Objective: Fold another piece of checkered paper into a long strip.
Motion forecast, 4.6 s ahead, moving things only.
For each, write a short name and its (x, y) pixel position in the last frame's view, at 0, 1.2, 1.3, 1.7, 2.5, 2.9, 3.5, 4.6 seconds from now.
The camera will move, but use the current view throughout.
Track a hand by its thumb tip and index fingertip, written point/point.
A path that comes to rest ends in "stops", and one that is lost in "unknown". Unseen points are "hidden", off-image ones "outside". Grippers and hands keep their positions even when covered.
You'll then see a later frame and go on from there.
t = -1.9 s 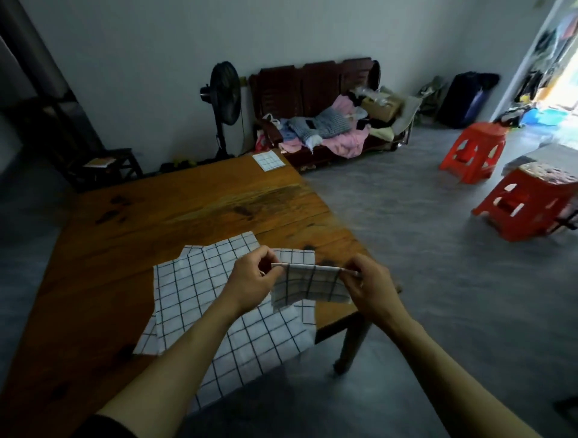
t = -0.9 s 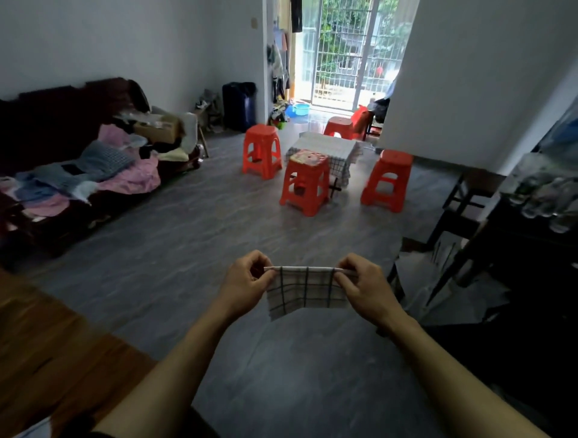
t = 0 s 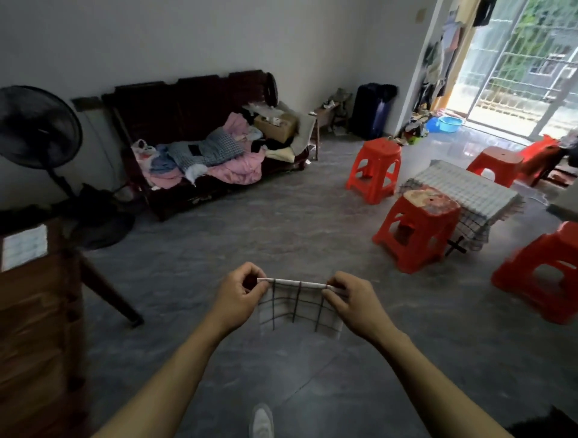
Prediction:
small folded checkered paper: (299, 307) (182, 153) (172, 148) (128, 145) (31, 142) outside outside outside
left hand: (266, 283)/(263, 286) (160, 143)/(160, 143) (153, 137)/(150, 136) (109, 139)/(107, 139) (6, 139)/(5, 137) outside outside outside
right hand: (325, 292)/(330, 295) (192, 139)/(193, 138) (181, 133)/(182, 132) (135, 131)/(136, 130) (26, 131)/(28, 129) outside outside outside

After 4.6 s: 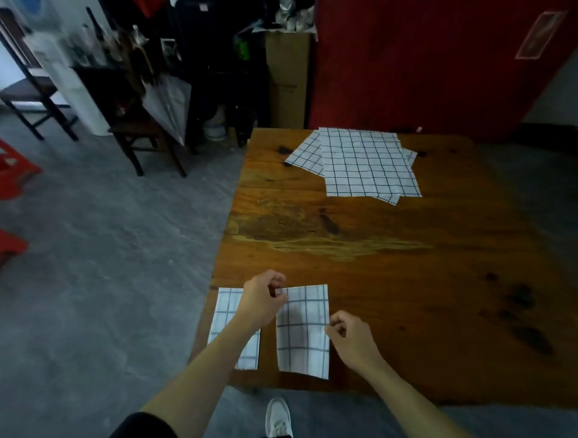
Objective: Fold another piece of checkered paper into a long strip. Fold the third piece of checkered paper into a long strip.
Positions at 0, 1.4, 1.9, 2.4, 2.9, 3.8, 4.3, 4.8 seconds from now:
small folded checkered paper: (303, 331) (299, 305) stops
left hand: (287, 293)/(284, 277) (182, 305)/(176, 288) (50, 315)/(51, 301) (55, 208)/(57, 201) (110, 134)/(114, 131) (193, 69)/(198, 68) (241, 51)/(244, 52) (278, 44)/(284, 44)
right hand: (324, 326)/(325, 328) (236, 296)/(238, 283) (114, 295)/(129, 278) (114, 201)/(126, 190) (146, 142)/(158, 135) (212, 71)/(220, 70) (258, 66)/(267, 65) (285, 55)/(293, 54)

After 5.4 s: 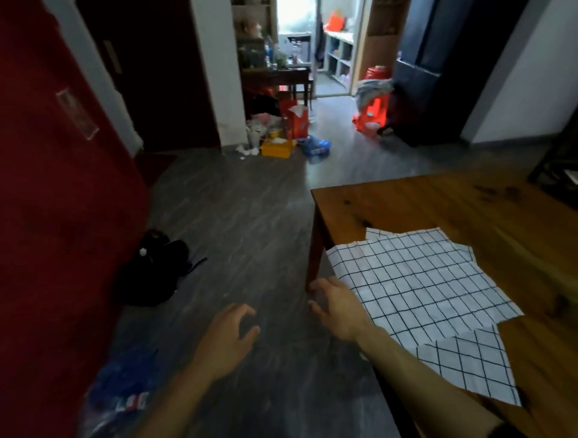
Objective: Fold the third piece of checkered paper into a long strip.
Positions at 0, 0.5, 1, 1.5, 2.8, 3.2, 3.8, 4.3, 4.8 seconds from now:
white checkered paper sheet: (420, 284) (420, 284) (420, 284) (420, 284) (413, 284) (419, 268) (420, 269) (430, 269) (434, 275)
left hand: (259, 324)/(256, 314) (302, 247)/(306, 241) (327, 231)/(334, 225) (347, 243)/(357, 238) (342, 256)/(349, 254) (364, 229)/(366, 227) (383, 218)/(386, 216) (417, 205)/(418, 205) (438, 208)/(437, 207)
right hand: (310, 300)/(312, 287) (340, 262)/(349, 253) (357, 267)/(373, 264) (369, 289)/(385, 291) (361, 304)/(370, 299) (385, 294)/(387, 290) (416, 291)/(419, 288) (470, 273)/(467, 271) (493, 268)/(488, 265)

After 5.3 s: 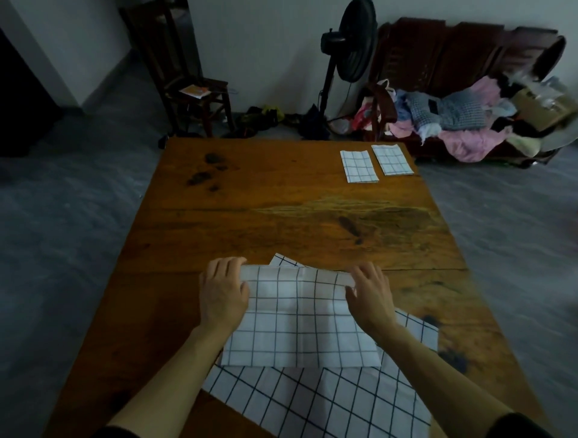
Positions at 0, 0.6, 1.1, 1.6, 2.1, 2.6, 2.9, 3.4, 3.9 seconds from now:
left hand: (247, 286)/(243, 263) (295, 326)/(293, 291) (273, 327)/(264, 295) (281, 365)/(280, 327) (256, 365)/(256, 330) (241, 367)/(247, 340) (242, 367)/(246, 341) (231, 366)/(241, 348) (236, 360)/(239, 351)
right hand: (347, 292)/(345, 270) (295, 330)/(299, 294) (323, 335)/(330, 301) (317, 358)/(326, 318) (366, 368)/(360, 329) (359, 365)/(347, 328) (320, 381)/(306, 357) (282, 394)/(282, 362) (279, 395)/(280, 362)

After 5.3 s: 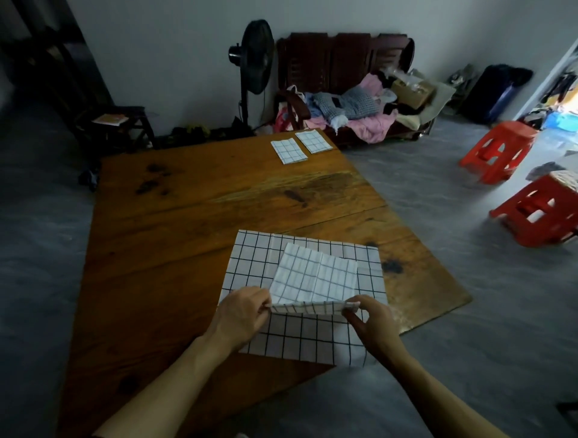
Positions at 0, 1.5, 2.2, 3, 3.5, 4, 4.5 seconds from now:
white checkered paper sheet: (313, 284) (326, 269) (295, 265) (294, 286) stops
left hand: (270, 310)/(270, 307) (271, 226)/(270, 224) (252, 235)/(252, 235) (255, 292)/(263, 286) (269, 277)/(268, 266) (272, 282)/(271, 272) (254, 275)/(249, 261)
right hand: (343, 310)/(344, 311) (358, 220)/(355, 219) (324, 230)/(326, 228) (339, 268)/(328, 262) (321, 264)/(322, 256) (319, 262)/(318, 252) (321, 257)/(318, 250)

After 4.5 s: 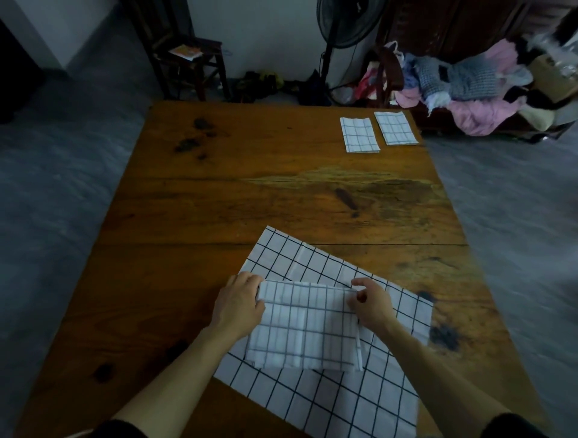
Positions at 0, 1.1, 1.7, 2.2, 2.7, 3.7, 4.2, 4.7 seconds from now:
white checkered paper sheet: (305, 325) (309, 327) (309, 325) (311, 325) (313, 325) (324, 328) (312, 319) (318, 308)
left hand: (264, 295)/(264, 274) (304, 322)/(302, 283) (296, 318)/(289, 282) (291, 299)/(286, 268) (297, 311)/(290, 275) (324, 287)/(327, 278) (312, 280)/(312, 279) (297, 282)/(294, 278)
right hand: (353, 296)/(352, 284) (307, 325)/(319, 288) (307, 324)/(317, 289) (334, 306)/(335, 273) (336, 312)/(340, 279) (340, 284)/(340, 280) (344, 301)/(346, 295) (339, 283)/(339, 286)

